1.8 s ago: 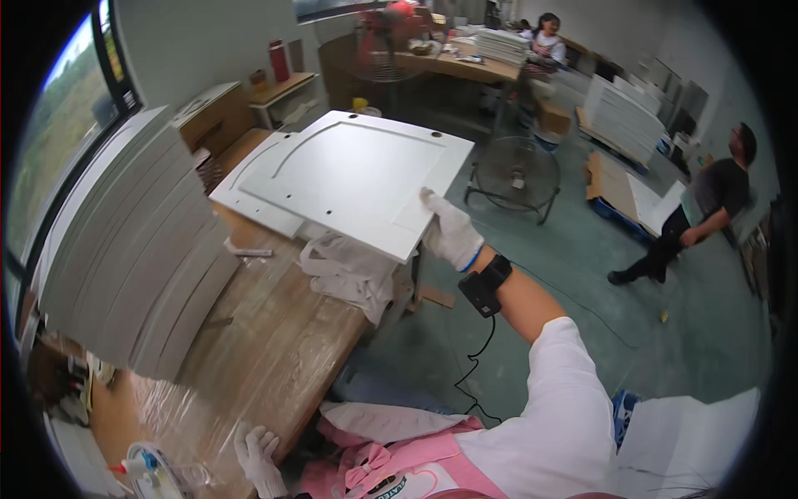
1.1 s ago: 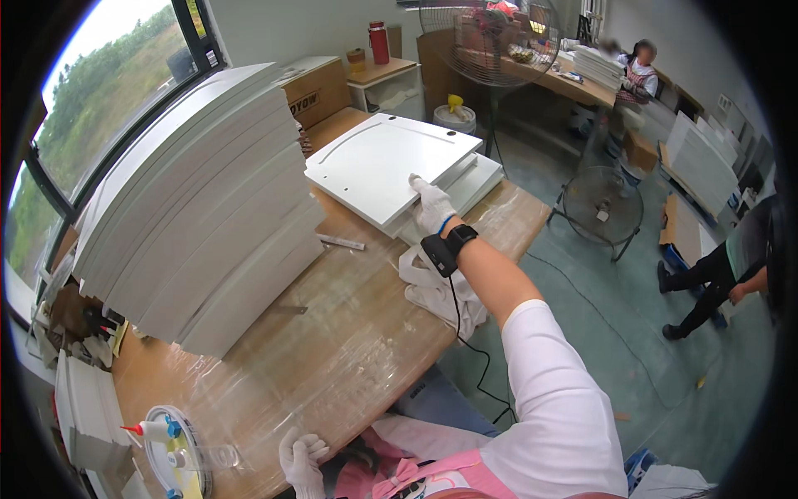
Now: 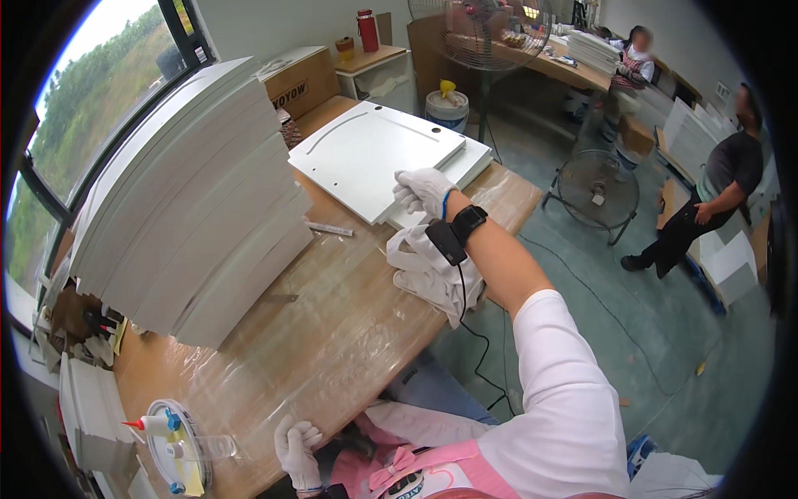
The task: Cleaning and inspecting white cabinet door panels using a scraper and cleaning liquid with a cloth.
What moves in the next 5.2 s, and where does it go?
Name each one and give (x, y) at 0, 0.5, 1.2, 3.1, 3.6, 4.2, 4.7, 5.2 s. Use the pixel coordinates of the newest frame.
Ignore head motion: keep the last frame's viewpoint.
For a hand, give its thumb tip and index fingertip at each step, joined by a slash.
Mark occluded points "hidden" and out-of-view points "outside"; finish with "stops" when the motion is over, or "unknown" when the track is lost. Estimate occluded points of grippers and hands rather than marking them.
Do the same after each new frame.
white cabinet door panel: (374, 156) (378, 154) (400, 153) stops
white cabinet door panel: (152, 127) (152, 127) (152, 127) (152, 127) (152, 139) (159, 237) (334, 403) (333, 399)
white cleaning cloth: (431, 271) (431, 271) (431, 271) (431, 271) (431, 271) (431, 271) (431, 271) (442, 257)
left hand: (290, 428)/(286, 416) (291, 428)/(286, 415) (291, 426)/(286, 413) (289, 425)/(287, 413) (281, 428)/(284, 410) (269, 439)/(274, 422) outside/(324, 486) (317, 495)/(326, 476)
right hand: (395, 176)/(399, 189) (369, 200)/(365, 206) (397, 198)/(388, 201) (334, 181)/(340, 166) (164, 161)/(144, 149) (212, 273)/(152, 255) (397, 436)/(357, 438) (414, 283)/(411, 243)

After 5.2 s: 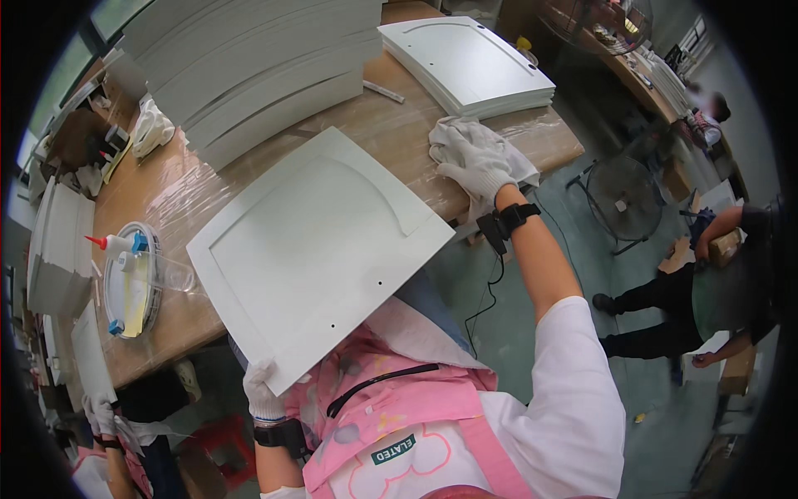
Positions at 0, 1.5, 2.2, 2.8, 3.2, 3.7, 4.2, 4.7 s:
white cabinet door panel: (318, 249) (324, 228) (323, 230) (313, 234) (312, 256) (314, 257) (315, 235) (314, 236)
white cleaning cloth: (480, 150) (306, 269) (391, 279) (470, 136) (445, 136) stops
metal scraper blade: (303, 131) (303, 131) (303, 131) (303, 131) (303, 131) (300, 137) (423, 189) (433, 242)
left hand: (260, 359)/(277, 341) (265, 326)/(284, 310) (243, 321)/(252, 308) (233, 327)/(238, 320) (237, 344)/(239, 340) (237, 344)/(244, 340) (233, 331)/(214, 328) (311, 314)/(316, 280)
right hand: (444, 162)/(455, 127) (264, 274)/(249, 244) (369, 284)/(339, 264) (433, 119)/(420, 101) (315, 135)/(321, 130) (321, 135)/(321, 134) (441, 191)/(431, 189) (448, 246)/(440, 233)

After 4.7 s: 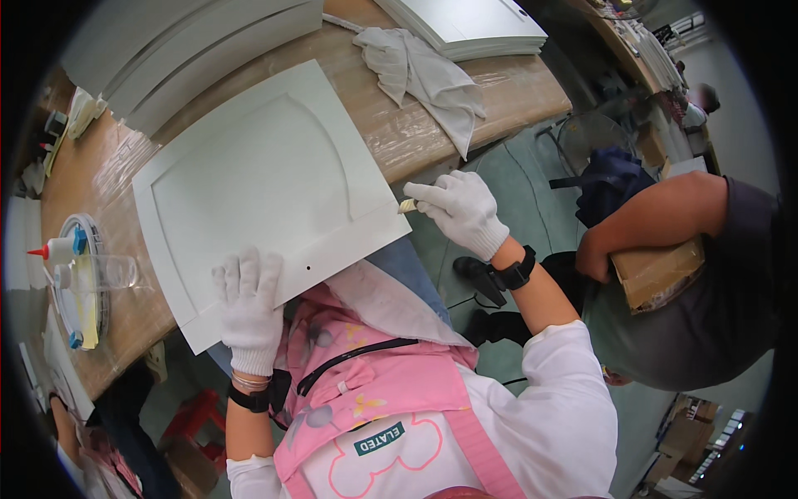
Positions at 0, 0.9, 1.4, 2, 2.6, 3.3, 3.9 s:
metal scraper blade: (409, 205) (411, 205) (406, 209) (391, 180) (384, 180) (362, 200) (350, 201)
right hand: (423, 206)/(414, 191) (426, 206)/(414, 191) (421, 208)/(411, 194) (405, 185)/(395, 170) (400, 188)/(388, 173) (383, 199)/(365, 182) (369, 215)/(360, 219)

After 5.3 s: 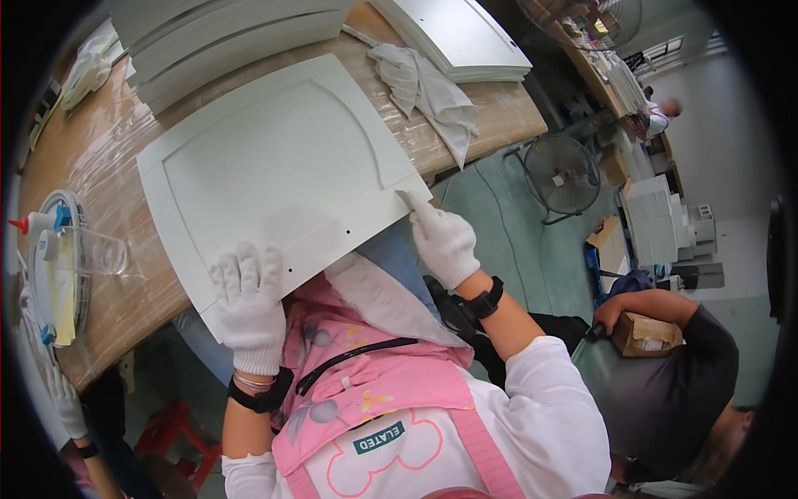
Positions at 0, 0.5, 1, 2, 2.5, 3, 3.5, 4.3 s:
white cabinet door panel: (277, 190) (264, 185) (255, 188) (235, 192) (241, 191) (242, 194) (284, 172) (280, 173)
metal scraper blade: (405, 200) (423, 157) (251, 181) (216, 264) (223, 278) (235, 287) (247, 244) (274, 236)
left hand: (259, 283)/(267, 249) (274, 302)/(260, 271) (228, 320)/(208, 302) (238, 321)/(250, 311) (240, 320)/(250, 309) (237, 323)/(247, 312) (248, 313)/(221, 284) (226, 311)/(208, 289)
right hand: (431, 206)/(429, 181) (431, 172)/(432, 163) (259, 185)/(259, 192) (236, 250)/(207, 256) (243, 262)/(211, 267) (252, 272)/(226, 272) (261, 246)/(246, 234) (290, 238)/(279, 224)

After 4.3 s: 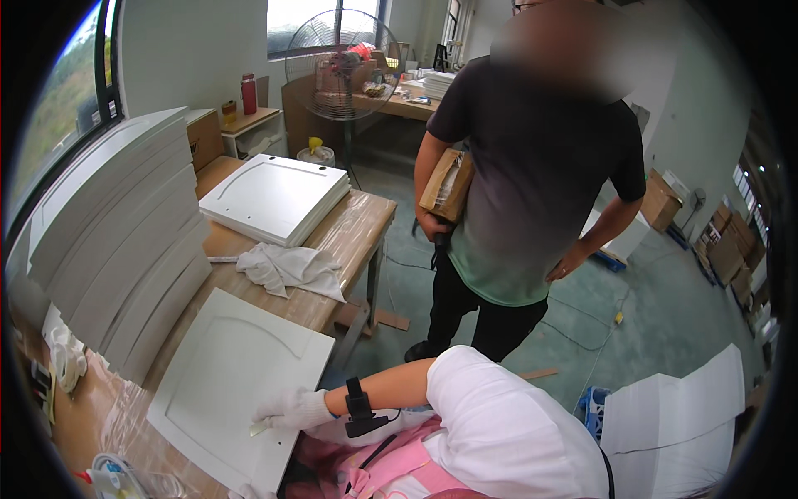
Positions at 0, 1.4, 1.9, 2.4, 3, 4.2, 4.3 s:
white cabinet door panel: (239, 387) (242, 385) (219, 409) (221, 416) stops
metal scraper blade: (259, 428) (263, 434) (256, 399) (207, 422) (197, 423) (203, 421) (203, 421)
left hand: (268, 492)/(246, 483) (269, 494)/(237, 486) (262, 492)/(255, 493) (262, 486)/(251, 487) (258, 473)/(258, 469) stops
right hand: (269, 423)/(258, 419) (273, 428)/(261, 423) (259, 394)/(258, 401) (210, 417)/(211, 423) (199, 418)/(201, 423) (207, 418)/(207, 424) (207, 419)/(207, 424)

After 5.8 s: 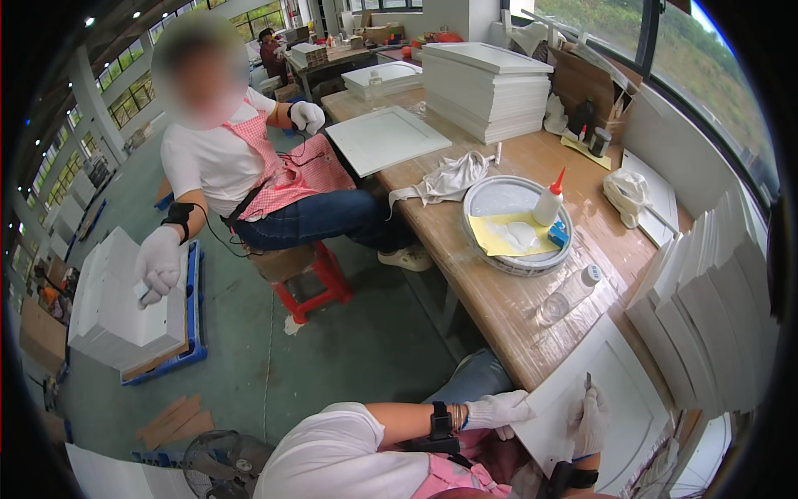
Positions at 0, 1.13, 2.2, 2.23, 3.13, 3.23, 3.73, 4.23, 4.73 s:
white cabinet door panel: (591, 405) (590, 404) (590, 421) (591, 422) (584, 419) stops
metal scraper blade: (589, 382) (588, 382) (597, 374) (597, 371) (595, 331) (595, 331) (592, 333) (588, 337) (618, 351)
left hand: (534, 413)/(530, 412) (534, 411)/(529, 412) (515, 420)/(514, 418) (515, 421)/(513, 419) (506, 428)/(506, 428) stops
right hand: (591, 389)/(583, 382) (591, 388)/(582, 381) (601, 384)/(592, 381) (601, 379)/(593, 376) (600, 341)/(601, 331) (600, 342)/(601, 331) (598, 343)/(599, 330) (597, 343)/(596, 334) (620, 359)/(619, 360)

